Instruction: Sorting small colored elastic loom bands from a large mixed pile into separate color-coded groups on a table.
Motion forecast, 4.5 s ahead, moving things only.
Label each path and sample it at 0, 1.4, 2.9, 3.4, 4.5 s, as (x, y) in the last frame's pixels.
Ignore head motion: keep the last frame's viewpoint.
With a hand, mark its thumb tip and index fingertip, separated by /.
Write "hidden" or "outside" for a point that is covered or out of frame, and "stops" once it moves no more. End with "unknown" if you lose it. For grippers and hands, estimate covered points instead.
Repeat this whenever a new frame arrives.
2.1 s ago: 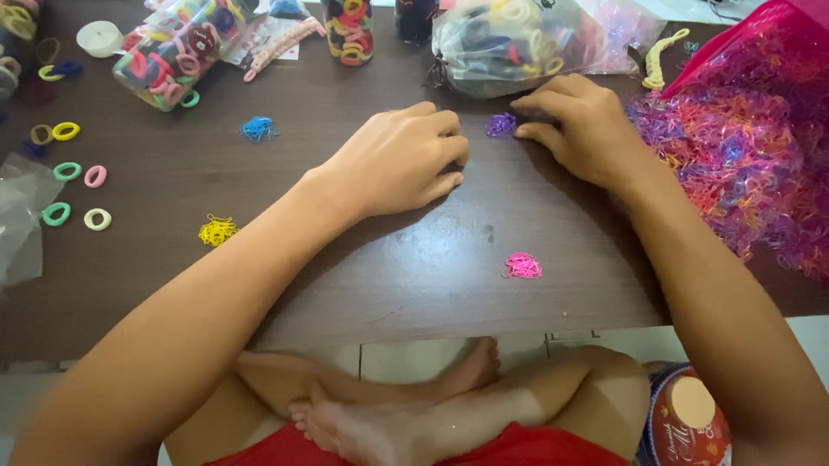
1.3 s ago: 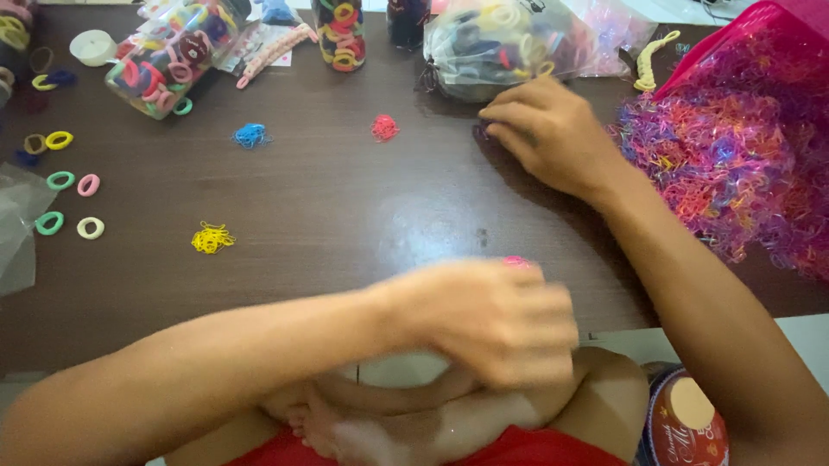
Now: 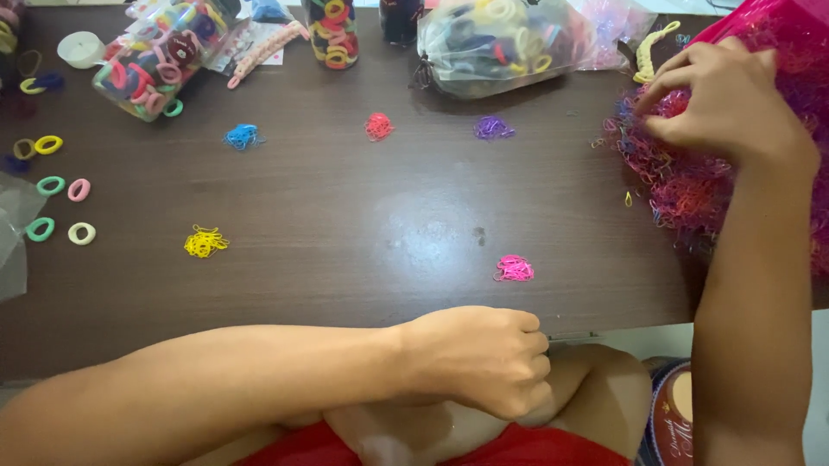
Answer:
yellow loom band: hidden (537, 134) (205, 229) hidden hidden
left hand: (520, 368)/(502, 378) (520, 194)/(523, 171) (182, 231)/(197, 221) (212, 241)/(207, 222) (484, 217)/(480, 202)
right hand: (651, 131)/(646, 115) (553, 134)/(549, 127) (530, 130)/(532, 124) (604, 78)/(599, 72) (606, 127)/(612, 116)

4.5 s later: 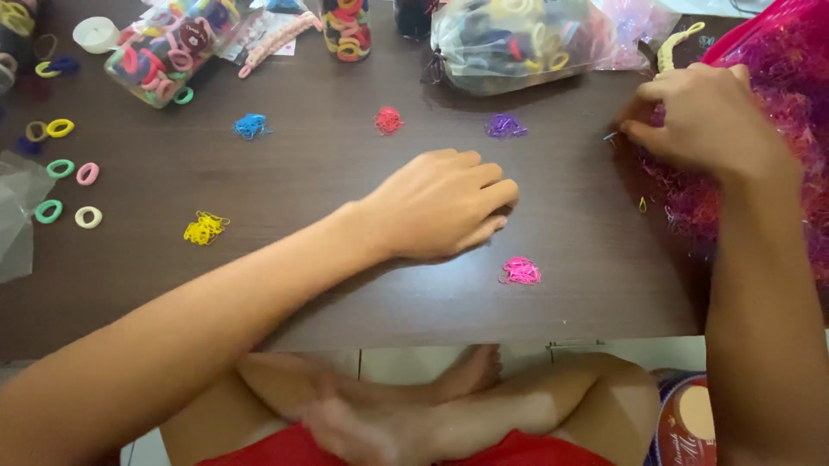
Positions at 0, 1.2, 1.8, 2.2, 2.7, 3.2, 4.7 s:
left hand: (499, 219)/(497, 203) (496, 221)/(499, 204) (495, 225)/(502, 205) (519, 247)/(519, 219) (523, 288)/(537, 283) (466, 172)/(468, 157) (433, 129)/(424, 130)
right hand: (630, 130)/(637, 119) (646, 116)/(640, 102) (579, 238)/(568, 240) (580, 159)/(564, 143) (671, 101)/(677, 86) (661, 120)/(650, 107) (492, 141)/(492, 125)

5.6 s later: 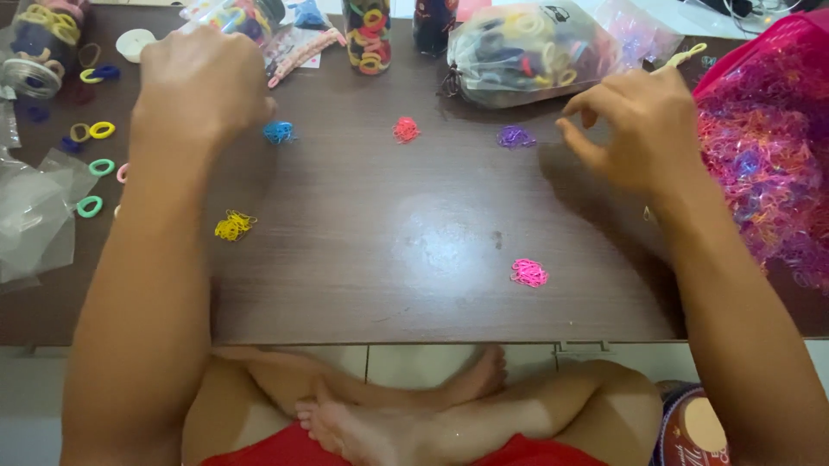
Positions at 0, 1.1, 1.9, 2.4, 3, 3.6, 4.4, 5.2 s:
red loom band: hidden hidden (483, 174) (393, 118) (397, 125) hidden hidden hidden
left hand: (252, 102)/(231, 89) (476, 185)/(467, 179) (476, 165)/(466, 168) (383, 108)/(372, 107) (380, 119)/(384, 121) (435, 138)/(422, 87) (479, 201)/(473, 199) (475, 201)/(469, 198)
right hand: (571, 114)/(575, 112) (622, 150)/(634, 150) (495, 170)/(498, 169) (521, 155)/(524, 137) (524, 154)/(528, 144) (529, 153)/(531, 145) (665, 112)/(663, 108) (652, 128)/(648, 119)

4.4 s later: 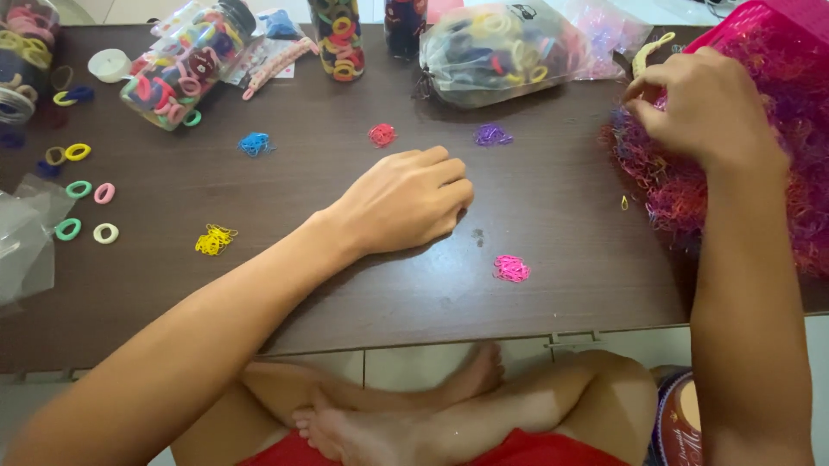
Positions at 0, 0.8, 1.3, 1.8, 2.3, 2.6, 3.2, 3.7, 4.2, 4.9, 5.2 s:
purple loom band: hidden hidden hidden hidden hidden hidden hidden (533, 110) (518, 136) hidden hidden
right hand: (641, 103)/(640, 99) (630, 120)/(625, 110) (626, 126)/(622, 115) (637, 114)/(633, 102) (630, 130)/(635, 110) (620, 130)/(633, 116) (627, 108)/(633, 105) (549, 113)/(545, 105) (536, 141)/(532, 129) (598, 90)/(596, 84) (644, 96)/(645, 95)

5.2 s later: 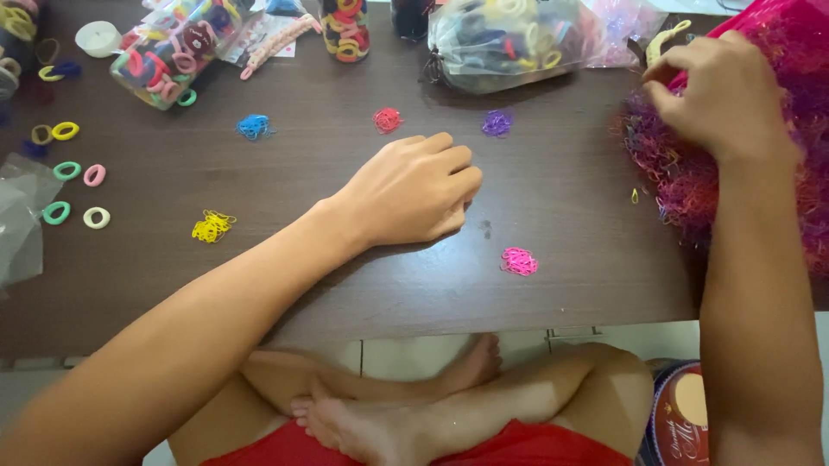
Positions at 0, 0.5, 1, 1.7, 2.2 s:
right hand: (658, 85)/(659, 84) (645, 124)/(647, 96) (646, 102)/(642, 97) (616, 107)/(622, 101) (614, 106)/(622, 96)

